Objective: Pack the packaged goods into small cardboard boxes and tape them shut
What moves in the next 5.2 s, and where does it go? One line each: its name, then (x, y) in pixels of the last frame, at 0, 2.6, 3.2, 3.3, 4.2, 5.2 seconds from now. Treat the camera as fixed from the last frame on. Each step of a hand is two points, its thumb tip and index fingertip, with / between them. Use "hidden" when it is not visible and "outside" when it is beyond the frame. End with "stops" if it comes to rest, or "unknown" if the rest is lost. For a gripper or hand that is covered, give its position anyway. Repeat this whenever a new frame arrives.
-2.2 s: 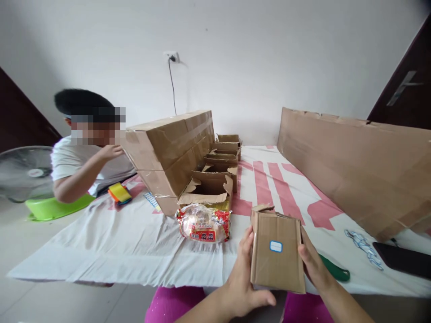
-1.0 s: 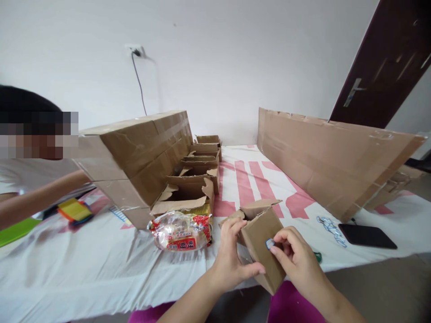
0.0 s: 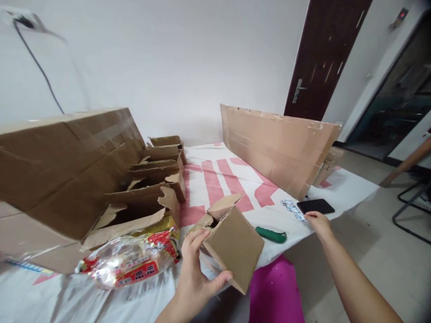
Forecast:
small taped cardboard box: (230, 244) (264, 238) (261, 239) (260, 236) (222, 239) (223, 238)
blue-edged white sticker: hidden (210, 255) (204, 256) (202, 253) (217, 265) (269, 233)
left hand: (229, 270)/(208, 233) (215, 264)/(208, 256) (209, 251)/(204, 257) (203, 250)/(199, 255) (215, 266)/(211, 273) (205, 256)/(204, 242)
right hand: (304, 207)/(305, 207) (290, 231)/(283, 222) (289, 233)/(281, 228) (287, 232)/(281, 224) (255, 256)/(258, 237) (271, 230)/(273, 238)

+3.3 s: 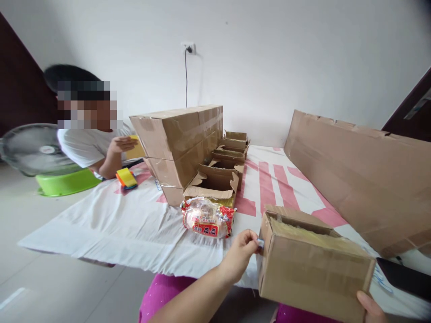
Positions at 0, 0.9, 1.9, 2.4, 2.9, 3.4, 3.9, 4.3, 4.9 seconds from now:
small taped cardboard box: (313, 264) (282, 242) (278, 241) (277, 240) (278, 243) (281, 245) (281, 249) (281, 259) (282, 256)
blue-edged white sticker: (261, 243) (273, 263) (336, 269) (386, 284) hidden hidden hidden hidden hidden
left hand: (263, 241)/(257, 243) (272, 262)/(265, 266) (258, 247)/(261, 235) (257, 248)/(260, 236) (255, 249)/(259, 237) (267, 255)/(264, 226) (251, 263)/(258, 271) (254, 258)/(251, 256) (266, 245)/(252, 237)
right hand: (356, 283)/(344, 268) (311, 282)/(322, 265) (342, 268)/(340, 278) (392, 278)/(397, 278) (389, 284)/(400, 291) (311, 277)/(308, 252) (325, 293)/(319, 302) (327, 314)/outside (312, 312)/(311, 296)

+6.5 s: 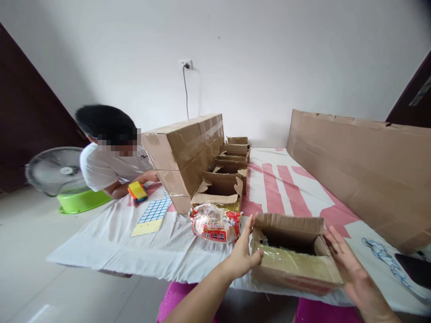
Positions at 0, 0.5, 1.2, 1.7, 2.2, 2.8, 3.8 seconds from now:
small taped cardboard box: (294, 255) (294, 263) (294, 260) (267, 245) (262, 239) (242, 233) (248, 230)
red and clear rice cracker packet: (215, 224) (215, 224) (209, 229) (198, 244) (201, 252) (252, 278) (253, 269)
left hand: (260, 251)/(252, 216) (261, 247)/(267, 245) (205, 228)/(211, 227) (181, 238)/(186, 240) (184, 249)/(191, 250) (237, 267)/(246, 266) (251, 256)/(251, 254)
right hand: (363, 266)/(330, 230) (323, 289)/(319, 250) (321, 281)/(327, 239) (299, 254)/(295, 234) (275, 236)/(270, 220) (258, 241)/(255, 242) (267, 240)/(263, 234)

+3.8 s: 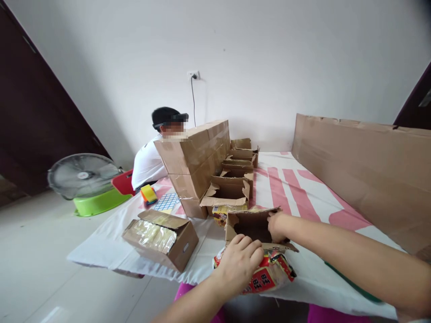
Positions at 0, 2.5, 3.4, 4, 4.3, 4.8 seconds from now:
small taped cardboard box: (257, 233) (257, 232) (244, 225) (235, 227) (234, 225) (235, 209)
red and clear rice cracker packet: (264, 272) (248, 272) (239, 258) (235, 257) (232, 256) (235, 235)
left hand: (261, 258)/(261, 256) (231, 241)/(231, 238) (216, 256)/(214, 219) (210, 250)/(219, 239) (227, 270)/(212, 251) (233, 247)/(218, 227)
right hand: (276, 244)/(272, 238) (275, 249)/(276, 249) (259, 233)/(262, 220) (252, 253)/(260, 224) (252, 253)/(251, 239) (251, 232)/(252, 223)

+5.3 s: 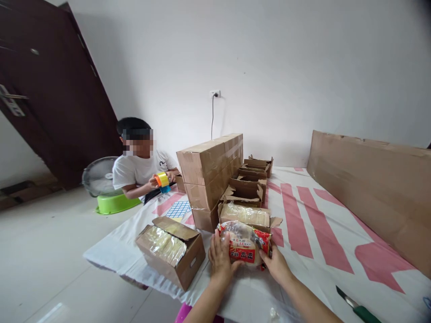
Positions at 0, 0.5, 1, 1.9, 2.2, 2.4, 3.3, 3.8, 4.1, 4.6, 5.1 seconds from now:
small taped cardboard box: (245, 219) (247, 210) (247, 209) (247, 197) stops
small taped cardboard box: (171, 251) (171, 251) (171, 251) (171, 251) (171, 251) (171, 251) (171, 251) (235, 257) (287, 266) (302, 275) (301, 277)
red and clear rice cracker packet: (244, 244) (244, 231) (244, 229) (242, 214) stops
green utility knife: (360, 310) (360, 310) (360, 310) (360, 310) (360, 310) (360, 310) (360, 310) (360, 310) (360, 310) (360, 310) (372, 313)
left hand: (235, 259)/(227, 235) (239, 242)/(230, 221) (239, 240)/(230, 224) (238, 222)/(230, 207) (240, 220)/(232, 205) (241, 222)/(229, 207) (141, 231)/(138, 232) (201, 250)/(203, 240) (247, 262)/(245, 244) (265, 266)/(264, 254) (264, 266)/(265, 255)
right hand: (260, 249)/(262, 239) (264, 249)/(267, 237) (269, 264)/(267, 260) (267, 266)/(265, 267) (267, 266)/(265, 267) (267, 266)/(264, 268) (266, 268)/(266, 269) (248, 295)/(258, 252) (306, 294)/(313, 263) (316, 301)/(329, 279) (360, 307)/(358, 299)

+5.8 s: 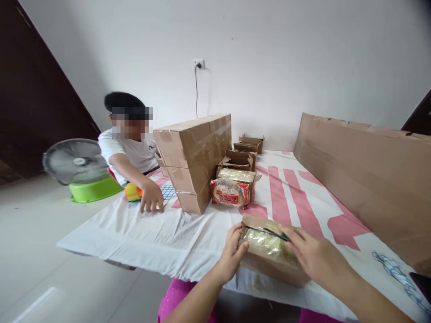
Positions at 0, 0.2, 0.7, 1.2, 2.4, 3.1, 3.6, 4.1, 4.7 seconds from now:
green utility knife: (281, 236) (262, 233) (296, 239) (332, 249) hidden hidden hidden (363, 302) (363, 302)
right hand: (291, 242)/(279, 228) (275, 235)/(262, 227) (297, 240)/(278, 232) (331, 251)/(322, 242) (303, 257)/(297, 253) (316, 246)/(312, 242) (315, 249)/(308, 235) (309, 251)/(309, 230) (310, 249)/(306, 232)

